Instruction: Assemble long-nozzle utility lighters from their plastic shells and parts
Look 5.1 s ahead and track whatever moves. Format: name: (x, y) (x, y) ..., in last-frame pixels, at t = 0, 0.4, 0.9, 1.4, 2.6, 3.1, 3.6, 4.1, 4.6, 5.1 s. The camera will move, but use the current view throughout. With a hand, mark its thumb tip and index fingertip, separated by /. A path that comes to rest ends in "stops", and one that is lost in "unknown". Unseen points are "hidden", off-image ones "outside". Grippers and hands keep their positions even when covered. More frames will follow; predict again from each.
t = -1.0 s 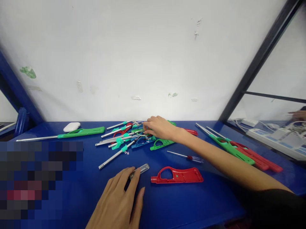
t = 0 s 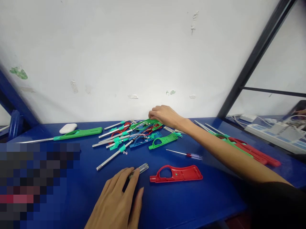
green lighter shell half with metal nozzle and wires: (148, 123) (151, 122) (155, 123) (155, 119) (187, 191) (184, 190) (182, 190) (180, 192) stops
right hand: (151, 123)/(149, 118) (151, 121)/(150, 116) (156, 124)/(153, 123) (158, 118)/(157, 119) (200, 181)/(198, 190) (190, 182)/(188, 187) (191, 181)/(186, 185) (187, 206)/(183, 189) stops

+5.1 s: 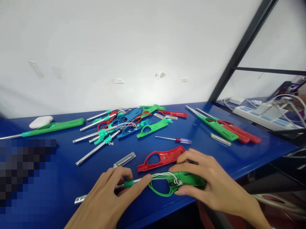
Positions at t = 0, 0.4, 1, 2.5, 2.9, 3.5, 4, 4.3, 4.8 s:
green lighter shell half with metal nozzle and wires: (163, 182) (162, 181) (161, 182) (161, 184) (158, 183) stops
small teal plastic trigger: (145, 123) (145, 123) (145, 123) (145, 123) (145, 123) (145, 121) (145, 119) (147, 118) (149, 141)
left hand: (109, 202)/(143, 182) (111, 202)/(144, 180) (114, 195)/(139, 181) (122, 195)/(149, 184) (131, 191)/(147, 183) (126, 191)/(146, 184) (127, 191)/(145, 183) (126, 192)/(146, 185) (136, 191)/(145, 166)
right hand: (174, 190)/(169, 175) (175, 191)/(169, 174) (174, 191)/(168, 175) (173, 195)/(168, 178) (183, 152)/(183, 151) (141, 127)/(140, 120) (144, 125)/(142, 120) (146, 121)/(146, 118) (146, 139)/(136, 126)

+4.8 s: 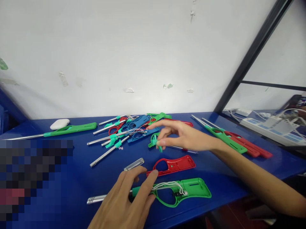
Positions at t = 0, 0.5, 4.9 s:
green lighter shell half with metal nozzle and wires: (167, 190) (176, 193) (172, 197)
small teal plastic trigger: (160, 147) (179, 175) hidden
left hand: (147, 195)/(155, 171) (158, 195)/(169, 170) unknown
right hand: (157, 145)/(148, 132) (183, 171)/(165, 147) (185, 200)/(185, 198)

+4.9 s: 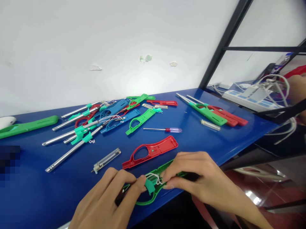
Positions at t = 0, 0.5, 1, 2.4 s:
right hand: (163, 186)/(163, 185) (162, 187)/(163, 183) (161, 186)/(160, 180) (148, 193)/(145, 184)

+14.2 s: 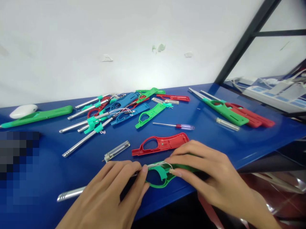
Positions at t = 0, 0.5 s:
right hand: (174, 167)/(166, 166) (164, 164)/(181, 173)

